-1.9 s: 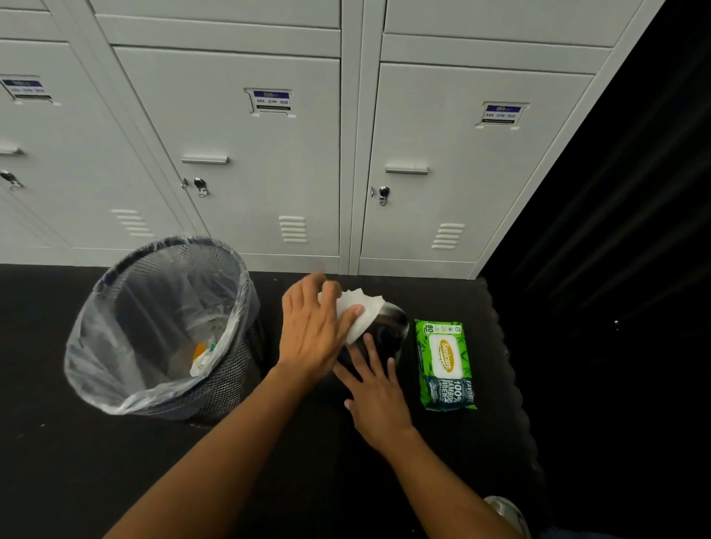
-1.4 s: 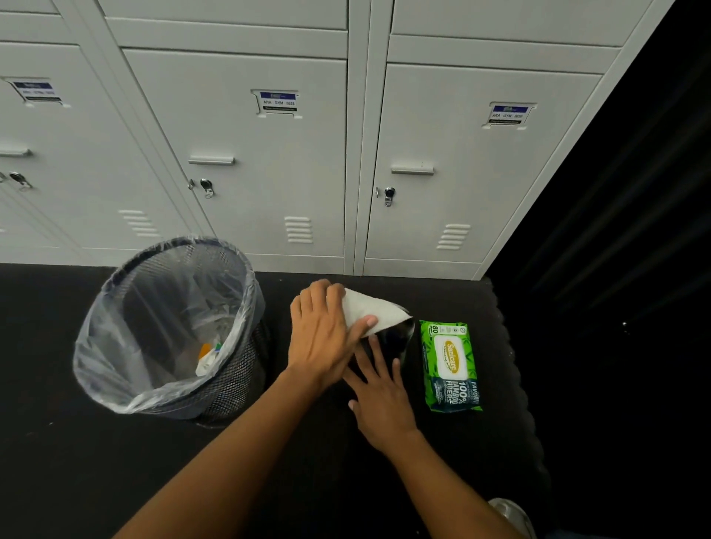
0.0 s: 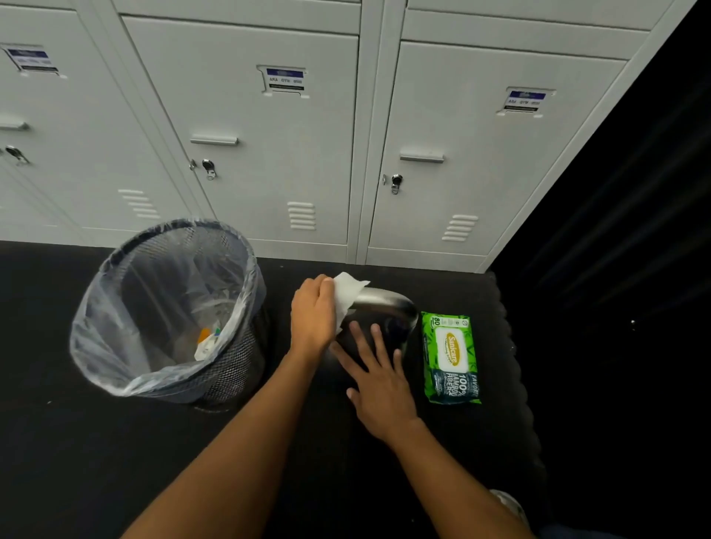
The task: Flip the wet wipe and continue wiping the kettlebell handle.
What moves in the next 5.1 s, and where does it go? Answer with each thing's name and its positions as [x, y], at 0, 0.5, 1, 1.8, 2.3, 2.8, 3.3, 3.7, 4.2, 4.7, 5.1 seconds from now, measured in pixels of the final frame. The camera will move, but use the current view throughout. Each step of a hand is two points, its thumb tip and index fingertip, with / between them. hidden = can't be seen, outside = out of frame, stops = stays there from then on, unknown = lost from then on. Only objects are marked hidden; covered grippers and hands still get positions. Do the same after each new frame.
white wet wipe: [344, 295] [399, 306] [333, 302] [334, 300] [319, 310] [370, 318] [343, 298] [351, 301] [401, 311] [362, 304] [396, 313]
left hand: [328, 283]/[337, 300] [401, 304]/[396, 290] [316, 289]/[331, 294] [337, 311]/[338, 293] [330, 314]/[325, 296] [376, 311]/[373, 291] [334, 283]/[343, 271] [397, 304]/[405, 285] [408, 296]/[399, 291] [354, 300]/[365, 283] [391, 302]/[399, 283]
right hand: [352, 387]/[335, 337] [348, 386]/[342, 359] [353, 389]/[335, 339] [353, 390]/[335, 338] [352, 391]/[335, 338] [350, 392]/[336, 341] [350, 390]/[334, 338] [348, 389]/[341, 355] [351, 391]/[339, 347] [352, 386]/[337, 338] [349, 384]/[338, 339]

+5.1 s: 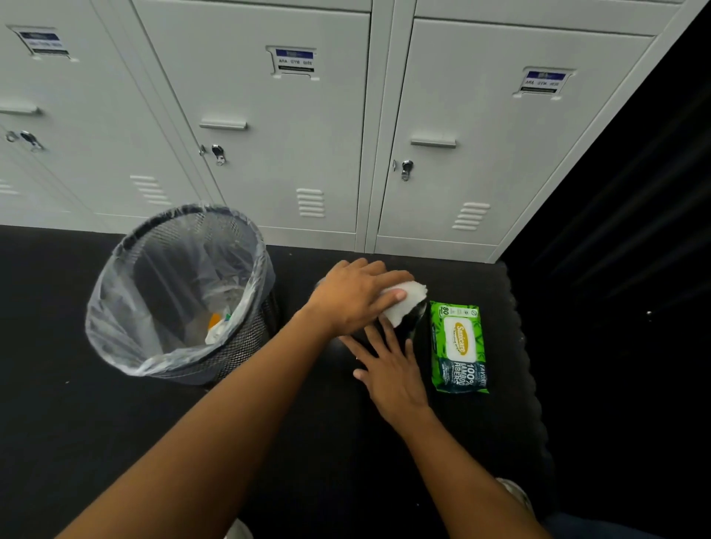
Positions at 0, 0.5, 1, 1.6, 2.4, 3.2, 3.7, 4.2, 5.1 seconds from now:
white wet wipe: [404, 300] [390, 292] [367, 285] [385, 288] [345, 299] [336, 287] [331, 294] [344, 279] [384, 289]
left hand: [400, 289]/[408, 270] [397, 293]/[398, 273] [345, 267]/[350, 282] [383, 276]/[380, 277] [341, 299]/[322, 271] [337, 298]/[331, 279] [334, 311]/[342, 294] [341, 288]/[350, 273] [376, 278]/[375, 278]
right hand: [356, 371]/[345, 326] [357, 372]/[347, 338] [359, 371]/[343, 325] [371, 372]/[343, 328] [374, 376]/[344, 330] [376, 379]/[343, 327] [382, 382]/[343, 326] [370, 380]/[343, 326] [360, 377]/[344, 327]

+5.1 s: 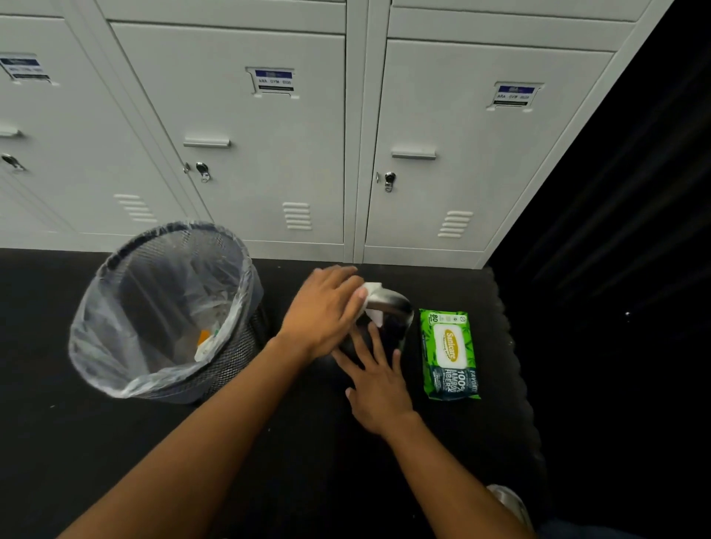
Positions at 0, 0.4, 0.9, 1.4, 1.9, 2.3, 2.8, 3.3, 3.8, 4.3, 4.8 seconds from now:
white wet wipe: [370, 300] [360, 305] [345, 308] [342, 307] [314, 310] [333, 312] [342, 283] [351, 305] [331, 303] [342, 303] [342, 307]
left hand: [362, 289]/[361, 289] [358, 285]/[360, 295] [324, 284]/[340, 278] [336, 276]/[344, 294] [317, 328]/[317, 297] [328, 307]/[328, 296] [356, 315]/[348, 279] [364, 275]/[358, 299] [313, 284]/[329, 300] [338, 272]/[338, 299] [362, 279]/[360, 290]

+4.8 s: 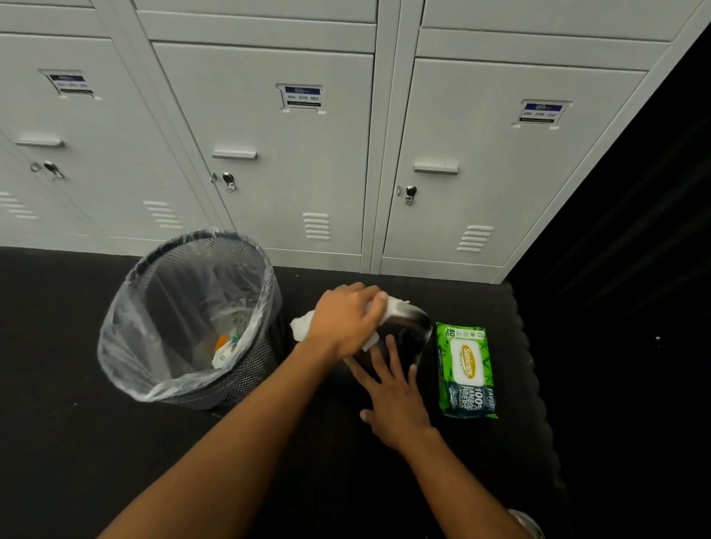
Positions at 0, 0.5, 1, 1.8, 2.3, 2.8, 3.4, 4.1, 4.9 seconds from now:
white wet wipe: [361, 319] [387, 318] [393, 311] [372, 308] [348, 320] [380, 308] [373, 304] [345, 321] [346, 323]
left hand: [382, 292]/[379, 303] [379, 311]/[397, 293] [395, 301]/[402, 295] [403, 294]/[395, 298] [358, 290]/[362, 298] [372, 296]/[382, 295] [364, 315]/[377, 283] [347, 289]/[352, 310] [349, 291]/[358, 308]

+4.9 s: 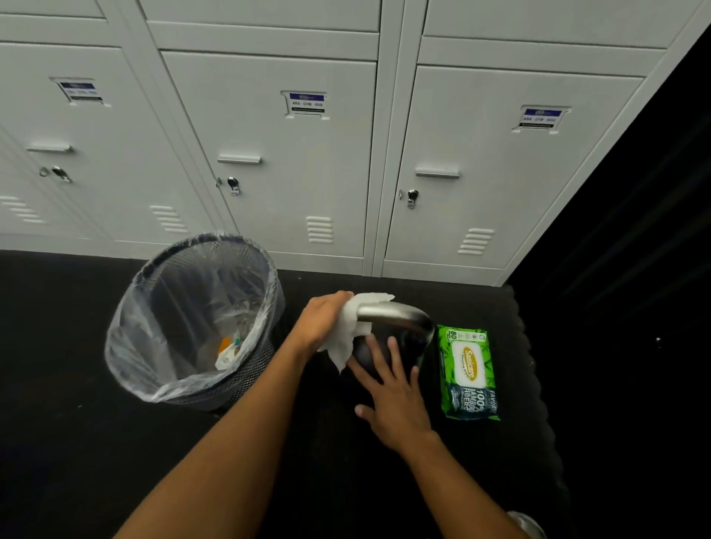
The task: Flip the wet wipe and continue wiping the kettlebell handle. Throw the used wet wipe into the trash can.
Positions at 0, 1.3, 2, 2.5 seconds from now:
white wet wipe: [349, 325] outside hidden [190, 261]
left hand: [352, 293]/[361, 310] outside unknown
right hand: [359, 406]/[349, 352] outside unknown

